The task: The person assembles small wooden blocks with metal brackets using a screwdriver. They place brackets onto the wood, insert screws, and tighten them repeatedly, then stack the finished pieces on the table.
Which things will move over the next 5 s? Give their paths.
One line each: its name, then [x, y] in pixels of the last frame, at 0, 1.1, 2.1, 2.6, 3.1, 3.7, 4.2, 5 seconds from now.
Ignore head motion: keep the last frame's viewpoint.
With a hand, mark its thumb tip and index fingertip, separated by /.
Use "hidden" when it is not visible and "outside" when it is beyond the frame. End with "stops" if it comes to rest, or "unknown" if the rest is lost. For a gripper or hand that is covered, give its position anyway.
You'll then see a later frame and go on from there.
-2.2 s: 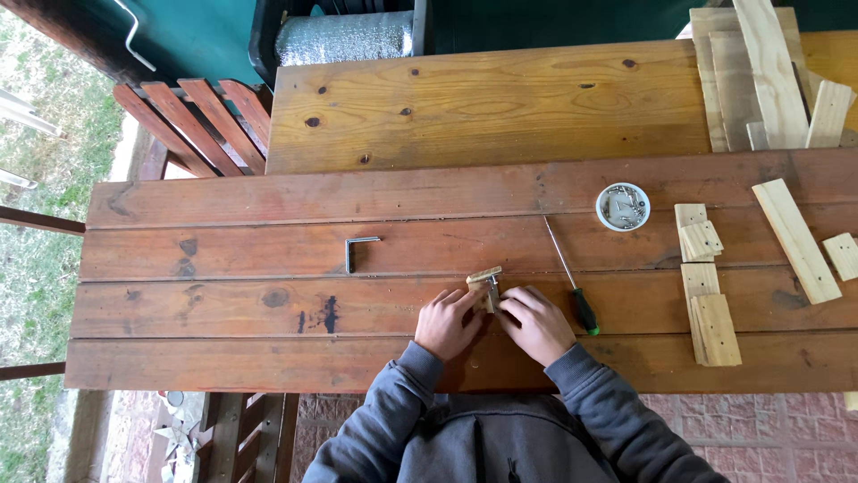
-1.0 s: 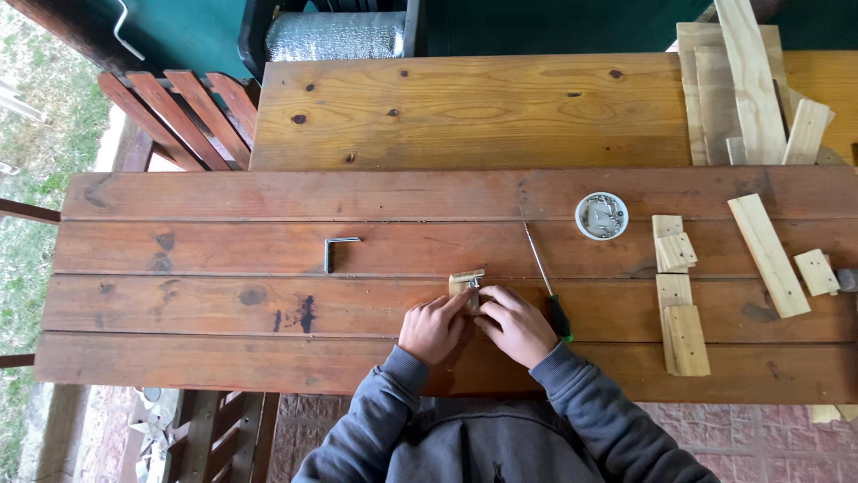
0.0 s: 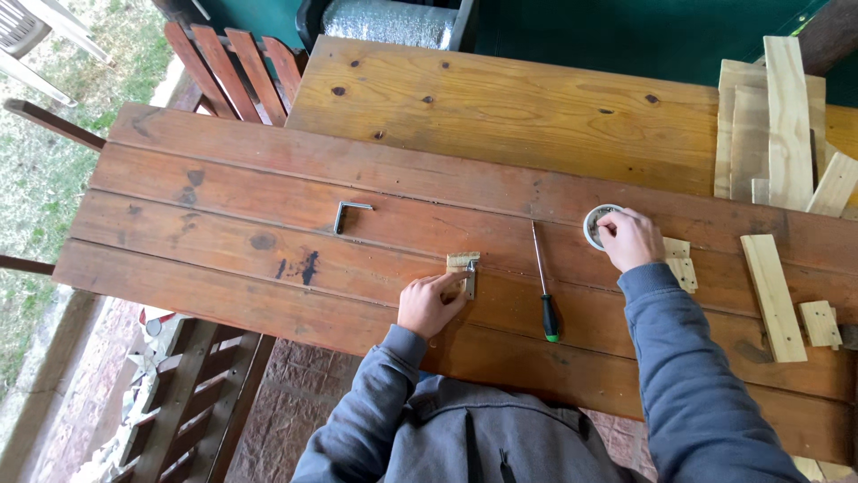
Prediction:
screwdriver with black and green handle: [544, 287] [544, 287] [544, 287] [544, 287] [544, 287] [544, 287] [544, 287] [559, 274]
left hand: [462, 297]/[465, 277] [458, 298]/[462, 277] [468, 284]/[464, 278] [465, 281]/[464, 276] [455, 279]/[457, 271] stops
right hand: [601, 227]/[601, 225] [472, 280]/[476, 277] [469, 286]/[472, 277] [462, 297]/[472, 273] [455, 295]/[466, 273] [461, 298]/[464, 275] [460, 298]/[465, 273] [559, 287]/[582, 269]

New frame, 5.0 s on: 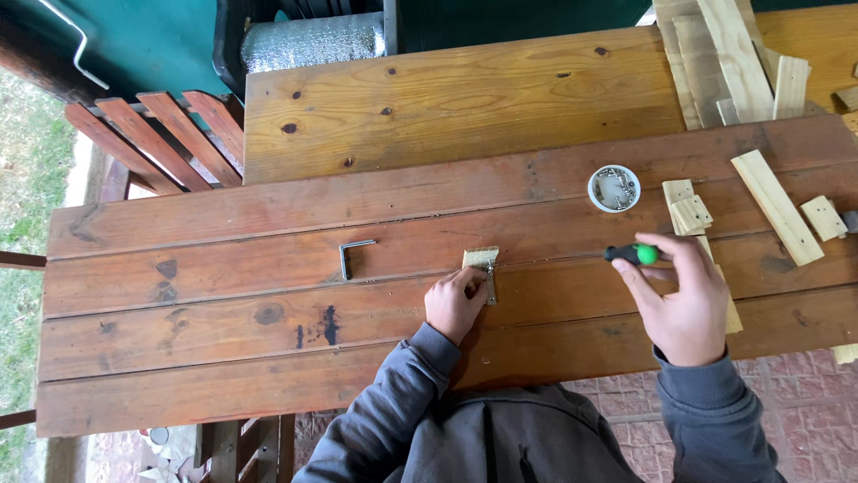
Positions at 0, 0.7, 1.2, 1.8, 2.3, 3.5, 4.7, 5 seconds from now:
screwdriver with black and green handle: [611, 254] [529, 265] [533, 264] [533, 262] [523, 265] [498, 263] stops
right hand: [616, 267]/[636, 242] [544, 271]/[553, 235] [543, 267]/[560, 236] [545, 265]/[559, 236] [531, 268]/[539, 237] [505, 266]/[499, 248] [507, 271]/[507, 248] [506, 267]/[508, 245]

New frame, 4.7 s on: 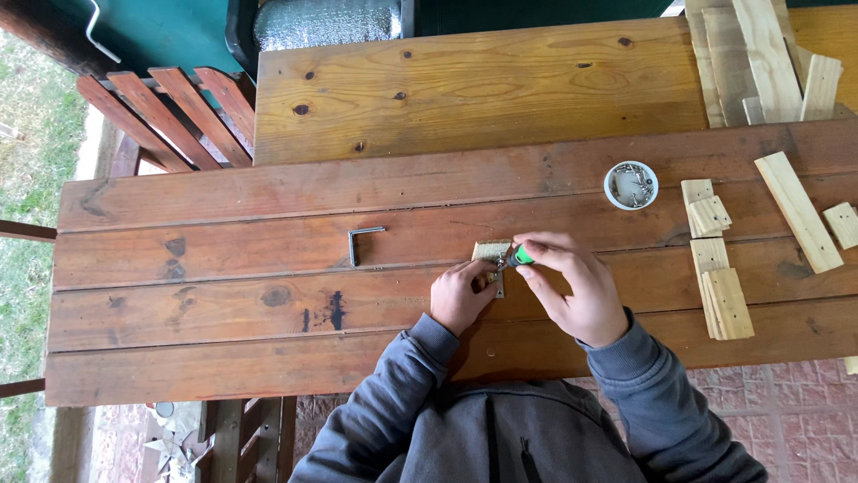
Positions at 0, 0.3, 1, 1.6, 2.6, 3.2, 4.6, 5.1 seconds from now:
right hand: [522, 265]/[523, 242] [520, 261]/[524, 238] [515, 264]/[520, 246] [519, 256]/[526, 238] [519, 259]/[522, 239] [524, 255]/[520, 238] [512, 247]/[524, 230] [530, 245]/[524, 225]

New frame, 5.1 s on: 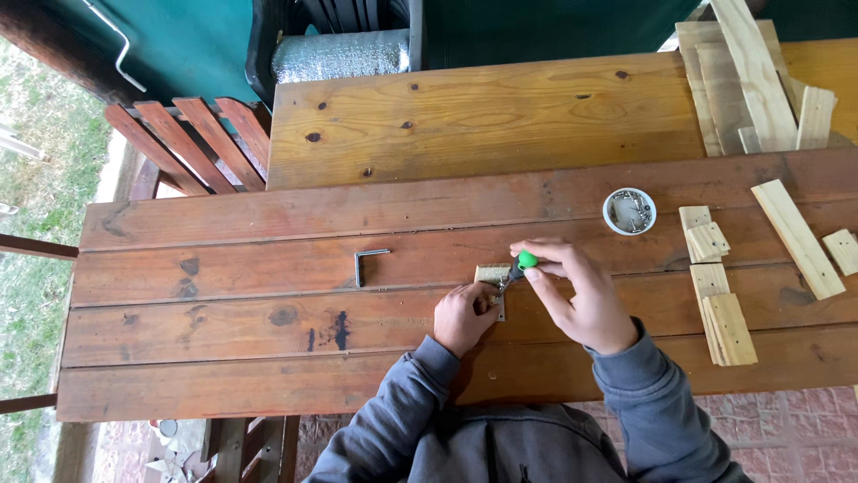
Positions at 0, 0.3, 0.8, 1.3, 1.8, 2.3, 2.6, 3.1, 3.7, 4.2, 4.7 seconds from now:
screwdriver with black and green handle: [516, 270] [535, 259] [531, 275] [508, 246] [504, 261] [517, 260] [510, 272] [527, 263] [675, 294] [604, 270] [601, 259]
left hand: [498, 310]/[494, 294] [498, 311]/[495, 293] [498, 310]/[494, 293] [497, 309]/[493, 292] [497, 311]/[494, 293] [498, 310]/[495, 293] [497, 310]/[495, 293] [497, 309]/[494, 292] [492, 292]/[489, 288] [496, 297]/[492, 285] [500, 301]/[493, 288]
right hand: [526, 268]/[520, 248] [518, 267]/[523, 253] [523, 269]/[520, 251] [503, 270]/[512, 257] [518, 266]/[515, 247] [515, 258]/[534, 245] [521, 263]/[519, 246] [514, 256]/[536, 242] [658, 282]/[677, 273] [600, 304]/[614, 302] [603, 281]/[609, 273]

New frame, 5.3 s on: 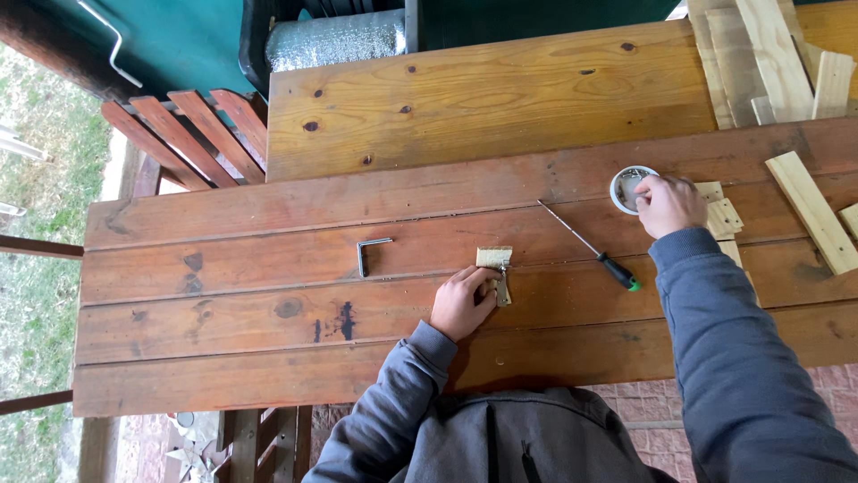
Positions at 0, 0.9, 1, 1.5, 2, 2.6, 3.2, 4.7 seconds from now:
screwdriver with black and green handle: [594, 251] [594, 251] [594, 251] [594, 251] [594, 251] [594, 251] [594, 251] [541, 290]
left hand: [488, 295]/[498, 279] [494, 296]/[495, 278] [493, 297]/[496, 279] [495, 298]/[496, 279] [498, 296]/[495, 278] [501, 292]/[496, 277] [500, 298]/[500, 292] [507, 306]/[504, 296]
right hand: [642, 198]/[639, 192] [513, 296]/[510, 290] [511, 297]/[509, 291] [512, 296]/[508, 291] [513, 297]/[508, 293] [512, 300]/[509, 301] [544, 278]/[547, 268] [556, 305]/[576, 286]

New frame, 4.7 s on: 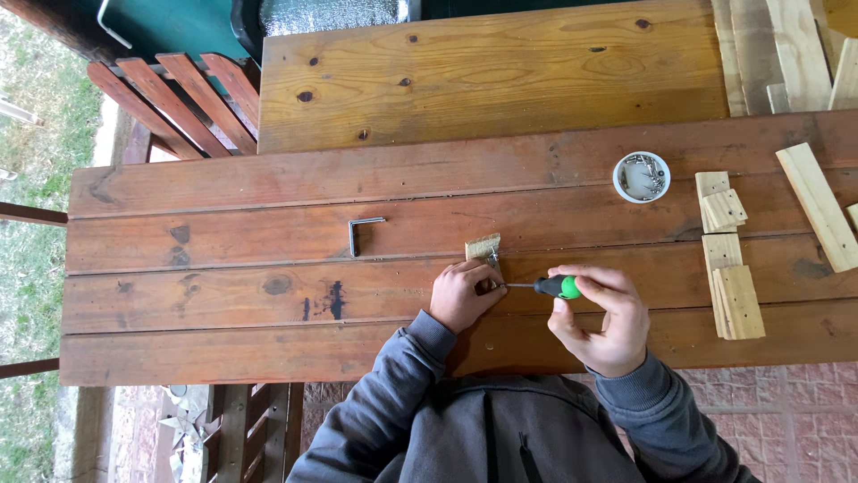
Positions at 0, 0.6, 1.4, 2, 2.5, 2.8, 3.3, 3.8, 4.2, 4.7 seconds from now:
screwdriver with black and green handle: [539, 286] [533, 290] [519, 294] [527, 281] [523, 284] [517, 290] [522, 279] [522, 279] [521, 282] [527, 298]
small silver screw: [497, 284] [498, 284] [497, 286] [496, 289] [495, 288] [493, 284] [495, 285] [497, 282] [503, 289] [509, 302]
right hand: [553, 296]/[575, 278] [548, 302]/[560, 286] [527, 309]/[521, 299] [537, 290]/[547, 270] [534, 293]/[534, 277] [521, 297]/[522, 283] [531, 287]/[536, 269] [532, 290]/[538, 274] [526, 290]/[536, 275] [541, 292]/[525, 280]

